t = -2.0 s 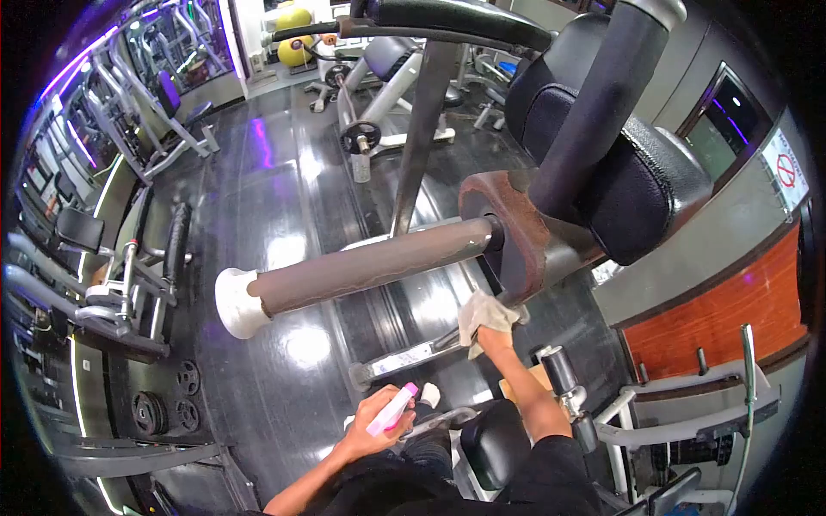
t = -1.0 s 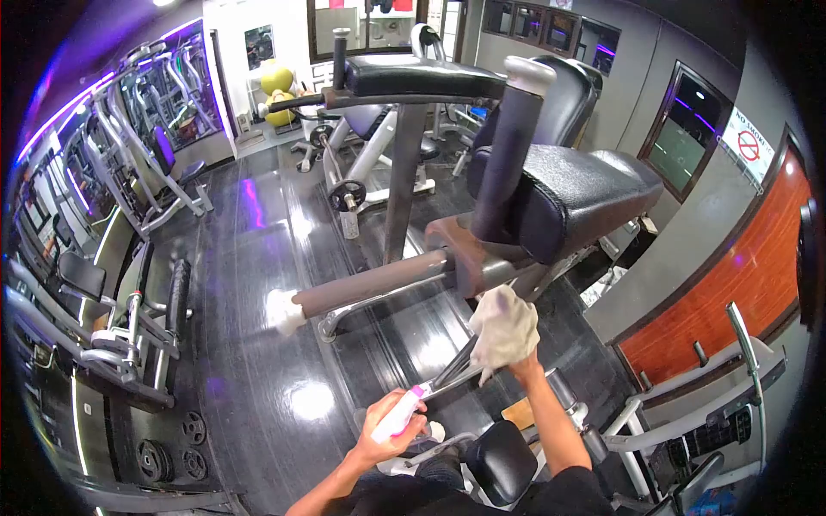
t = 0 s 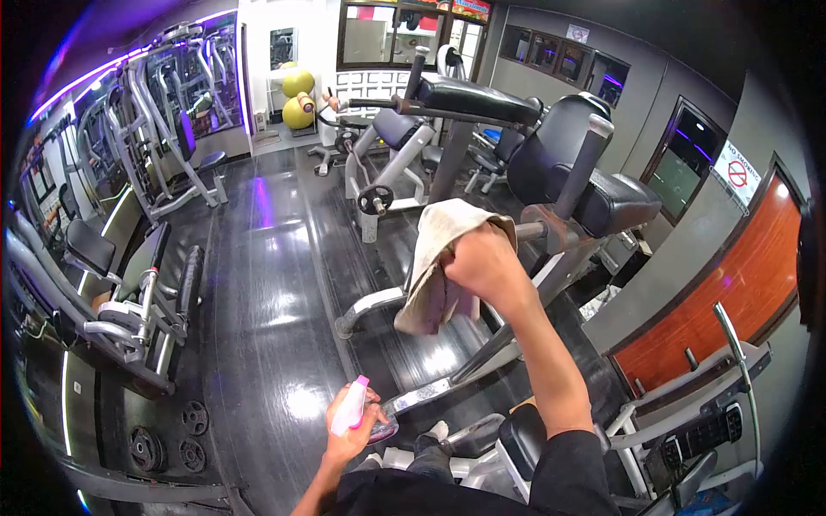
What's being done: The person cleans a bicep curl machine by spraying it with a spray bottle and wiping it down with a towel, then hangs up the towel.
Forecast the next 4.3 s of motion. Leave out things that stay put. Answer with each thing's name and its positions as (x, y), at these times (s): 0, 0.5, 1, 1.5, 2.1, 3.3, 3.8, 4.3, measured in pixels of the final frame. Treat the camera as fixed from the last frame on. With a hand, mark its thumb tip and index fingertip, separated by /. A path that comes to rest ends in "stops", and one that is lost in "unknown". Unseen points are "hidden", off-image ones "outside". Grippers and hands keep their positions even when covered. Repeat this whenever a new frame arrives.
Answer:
pink and white spray bottle: (357, 410) (345, 416) (348, 408) (362, 357) (369, 277) (449, 238) stops
beige cleaning cloth: (441, 255) (441, 260) (462, 267) (559, 300) (543, 269) (530, 319) (549, 336) (553, 275)
left hand: (376, 407)/(371, 396) (364, 413)/(359, 403) (367, 408)/(363, 397) (380, 358)/(380, 347) (384, 282)/(387, 275) (452, 247)/(460, 242) (454, 250)/(459, 247) (452, 253)/(458, 250)
right hand: (447, 250)/(443, 233) (455, 261)/(451, 249) (458, 271)/(463, 242) (506, 267)/(511, 252) (516, 260)/(527, 254) (516, 316)/(524, 313) (528, 315)/(550, 316) (556, 275)/(581, 286)

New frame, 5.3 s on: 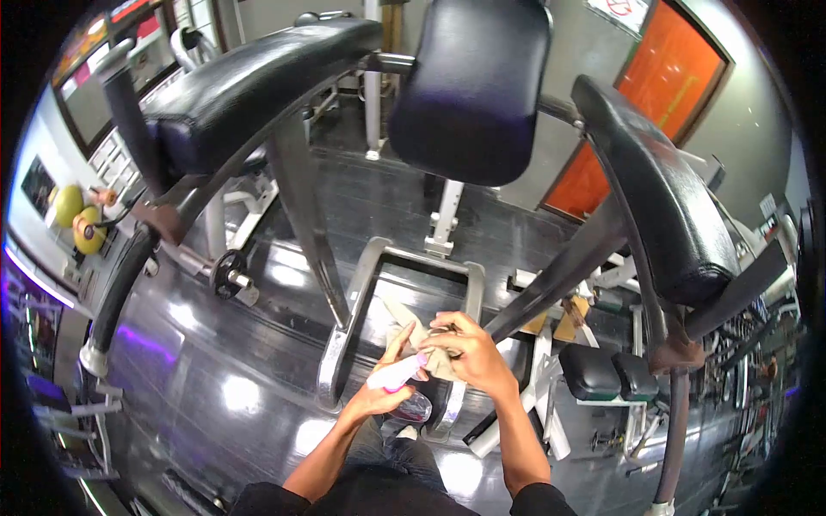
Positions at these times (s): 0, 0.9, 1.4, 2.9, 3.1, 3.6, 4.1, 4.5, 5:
pink and white spray bottle: (401, 383) (340, 317) (349, 272) (369, 301) (367, 311) (326, 382) (302, 456) (323, 454) (341, 446)
beige cleaning cloth: (419, 338) (315, 291) (300, 169) (305, 239) (283, 228) (315, 380) (288, 460) (304, 473) (321, 456)
left hand: (410, 391)/(421, 377) (357, 329)/(324, 287) (292, 181)/(289, 162) (283, 214)/(276, 203) (296, 221)/(278, 207) (302, 370)/(307, 370) (306, 468)/(300, 456) (310, 474)/(304, 468) (330, 461)/(327, 458)
right hand: (436, 359)/(428, 341) (337, 347)/(342, 296) (337, 288)/(358, 244) (360, 307)/(363, 288) (357, 318)/(359, 301) (327, 392)/(330, 357) (311, 457)/(305, 442) (331, 456)/(331, 450) (346, 450)/(349, 444)

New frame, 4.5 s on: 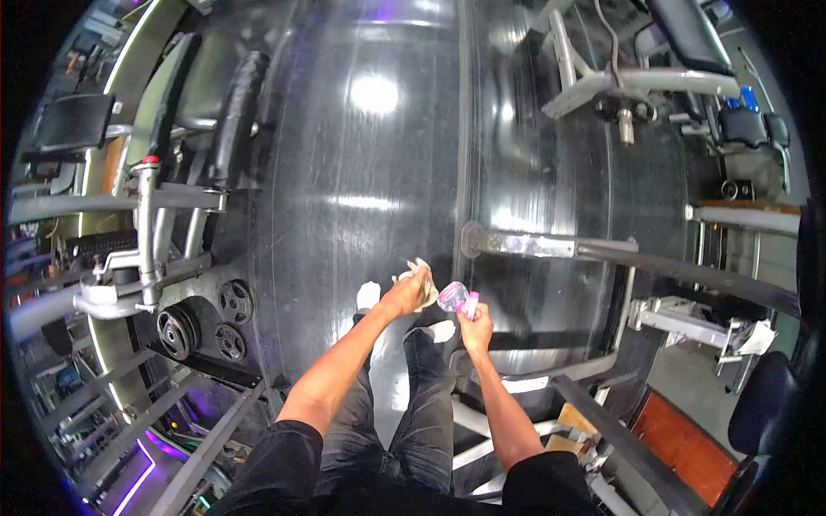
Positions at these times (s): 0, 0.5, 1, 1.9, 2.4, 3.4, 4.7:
pink and white spray bottle: (460, 299) (433, 280) (422, 278) (391, 296) (391, 296) hidden hidden
beige cleaning cloth: (418, 280) (411, 261) (398, 264) (345, 284) hidden hidden hidden
left hand: (423, 293)/(426, 279) (410, 275)/(412, 269) (401, 281)/(402, 270) (322, 284)/(334, 277) (307, 264)/(334, 243) unknown
right hand: (460, 310)/(468, 306) (431, 288)/(439, 289) (418, 286)/(426, 284) (491, 304)/(478, 293) (546, 338)/(537, 317) (762, 126)/(747, 113) (782, 244)/(780, 241)

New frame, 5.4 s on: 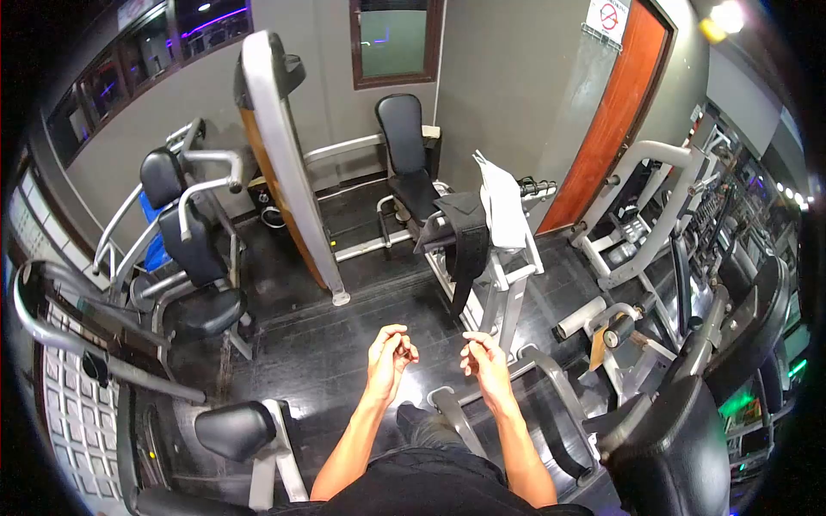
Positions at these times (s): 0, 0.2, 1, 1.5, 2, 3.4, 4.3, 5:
white towel with gray trim and loop: (502, 204) (502, 204) (502, 204) (502, 204) (498, 196) (487, 128) (555, 147) (559, 149)
left hand: (397, 334)/(404, 329) (409, 284)/(415, 279) (465, 199)/(468, 197) (477, 192)/(476, 188) (499, 205)/(495, 200) (440, 78)/(436, 83) (506, 123)/(513, 123) (512, 131)/(515, 131)
right hand: (471, 344)/(463, 336) (479, 300)/(472, 296) (498, 209)/(496, 209) (481, 179)/(486, 172) (513, 172)/(514, 171) (549, 91)/(545, 91) (591, 100)/(589, 96) (593, 97)/(594, 98)

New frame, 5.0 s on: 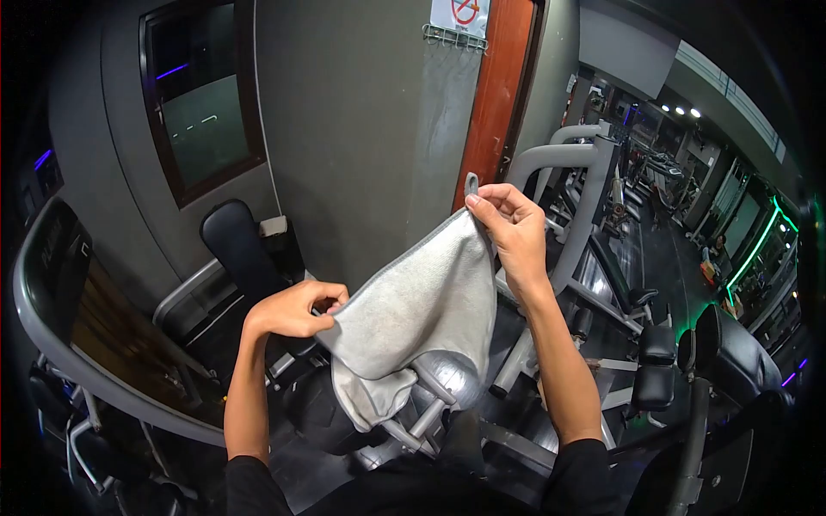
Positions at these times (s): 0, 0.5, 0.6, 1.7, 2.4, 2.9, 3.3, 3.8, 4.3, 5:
white towel with gray trim and loop: (423, 299) (480, 216) (480, 200) (421, 121) stops
white towel with gray trim and loop: (372, 395) (372, 395) (372, 395) (372, 395) (372, 395) (372, 395) (372, 395) (372, 395) (366, 380) (372, 369)
left hand: (328, 322)/(333, 317) (416, 167)/(422, 161) (447, 127)/(448, 120) (437, 38)/(427, 42) (420, 50)/(411, 54) (389, 199)/(388, 203) (313, 373)/(317, 373) (332, 377)/(327, 372) (334, 367)/(330, 362) (347, 339)/(335, 342)
right hand: (472, 199)/(473, 193) (498, 119)/(498, 121) (489, 108)/(488, 111) (444, 42)/(440, 45) (426, 53)/(422, 55) (415, 180)/(411, 180) (371, 301)/(366, 300) (342, 335)/(339, 328) (345, 344)/(338, 335) (367, 312)/(354, 314)

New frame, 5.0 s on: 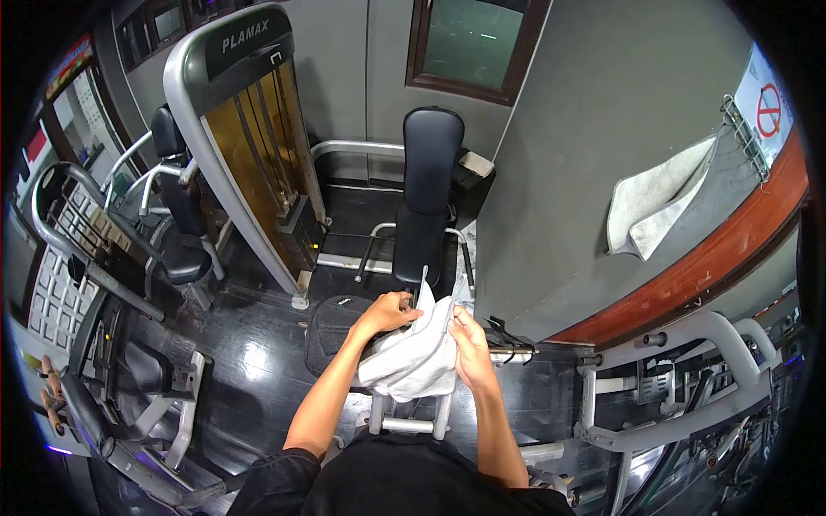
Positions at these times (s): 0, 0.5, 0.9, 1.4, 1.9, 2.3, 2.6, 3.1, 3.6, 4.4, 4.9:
white towel with gray trim and loop: (416, 355) (471, 333) (520, 270) (495, 197) (542, 222) (644, 271) (653, 286) (684, 239) (686, 213) (667, 207) (668, 209)
left hand: (421, 315)/(413, 305) (422, 382)/(415, 348) (457, 312)/(455, 291) (421, 111)/(410, 110) (462, 135)/(445, 137) (647, 206)/(645, 194) (724, 214)/(715, 212) (737, 161)/(727, 159) (739, 136)/(731, 135) (707, 133)/(695, 130) (511, 228)/(508, 232)
right hand: (448, 321)/(438, 310) (522, 282)/(507, 266) (589, 210)/(573, 187) (628, 178)/(617, 167) (675, 184)/(662, 178) (701, 215)/(697, 204) (724, 223)/(720, 216) (740, 168)/(733, 164) (739, 144)/(731, 141) (718, 142)/(713, 141) (593, 263)/(593, 264)

